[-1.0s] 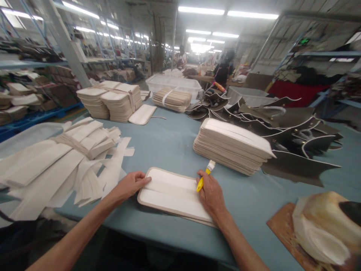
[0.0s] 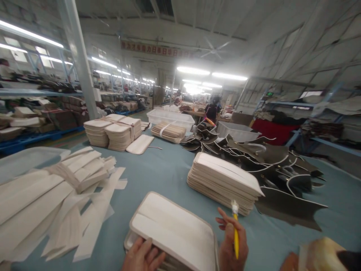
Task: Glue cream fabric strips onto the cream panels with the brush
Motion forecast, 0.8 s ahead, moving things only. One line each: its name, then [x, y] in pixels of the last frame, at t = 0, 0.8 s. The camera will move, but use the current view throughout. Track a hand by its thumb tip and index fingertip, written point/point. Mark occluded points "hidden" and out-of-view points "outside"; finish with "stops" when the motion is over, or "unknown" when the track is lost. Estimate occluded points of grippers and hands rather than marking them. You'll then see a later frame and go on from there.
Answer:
cream panel with beige trim: [174, 230] [154, 171]
left hand: [152, 235]/[148, 230] [145, 177]/[145, 178]
right hand: [228, 224]/[224, 219] [234, 227]/[231, 224]

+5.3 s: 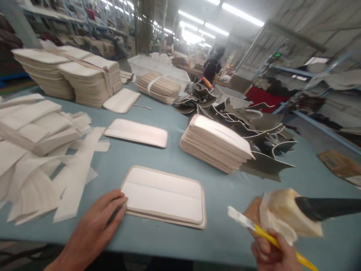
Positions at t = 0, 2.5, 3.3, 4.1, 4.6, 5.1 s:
yellow-handled glue brush: [266, 236] [232, 206] hidden hidden [169, 190] [182, 196]
cream fabric strip: hidden hidden hidden [64, 166] [101, 216] [132, 210]
left hand: [123, 211]/[127, 201] [122, 209]/[125, 204] [77, 211]/[71, 231] [77, 162]/[74, 168] [129, 202]/[127, 213] [119, 207]/[116, 218]
right hand: [259, 224]/[254, 228] [227, 196]/[222, 202] unknown

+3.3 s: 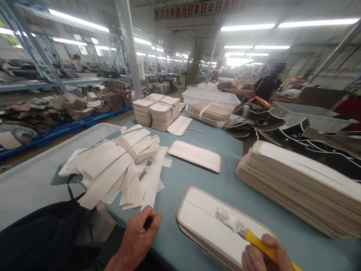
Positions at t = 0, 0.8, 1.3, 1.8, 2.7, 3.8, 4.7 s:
yellow-handled glue brush: hidden hidden [246, 224] [260, 239] [224, 234] [210, 199] [208, 198]
cream fabric strip: hidden [153, 172] [184, 224] [201, 230] [214, 248] [213, 220] [218, 226]
left hand: [159, 211]/[153, 226] [161, 171]/[156, 175] [207, 221]/[198, 231] [192, 222]/[185, 232] [203, 233]/[198, 244] [182, 217]/[186, 218] [182, 219]/[185, 218]

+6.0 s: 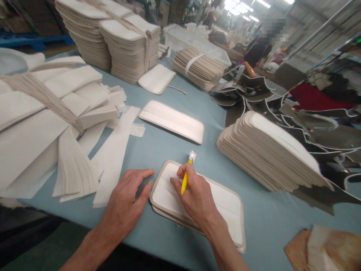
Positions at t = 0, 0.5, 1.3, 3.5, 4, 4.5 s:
yellow-handled glue brush: [187, 173] [187, 173] [186, 174] [253, 202] [253, 205] [280, 220]
cream fabric strip: [196, 203] [196, 203] [198, 201] [190, 189] [188, 189] [195, 191]
left hand: [149, 182]/[153, 174] [149, 182]/[153, 175] [160, 181]/[165, 177] unknown
right hand: [176, 180]/[178, 176] [175, 179]/[178, 176] [175, 179]/[177, 177] [237, 203]/[240, 204] [236, 204]/[240, 205] [261, 215]/[259, 218]

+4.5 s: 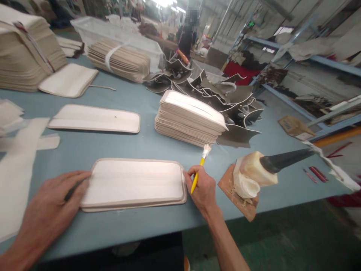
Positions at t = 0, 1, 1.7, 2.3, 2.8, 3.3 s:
yellow-handled glue brush: [199, 169] [157, 155] [174, 155] [178, 156] [195, 174] [189, 186]
left hand: [81, 186]/[86, 177] [134, 158]/[130, 146] [113, 155]/[108, 144] [154, 160]/[150, 145] [145, 148]/[145, 141] [90, 195]/[87, 203]
right hand: [186, 172]/[188, 175] [150, 161]/[148, 158] [166, 160]/[164, 158] [169, 160]/[167, 156] [185, 176]/[184, 173] [168, 198]/[179, 188]

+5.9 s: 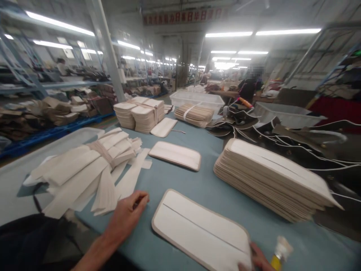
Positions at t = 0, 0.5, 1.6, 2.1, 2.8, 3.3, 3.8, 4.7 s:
yellow-handled glue brush: hidden [229, 257] [236, 239] outside [223, 240] [218, 217] [245, 256] [228, 241]
left hand: [148, 200]/[149, 203] [156, 233]/[162, 227] [154, 235]/[161, 226] unknown

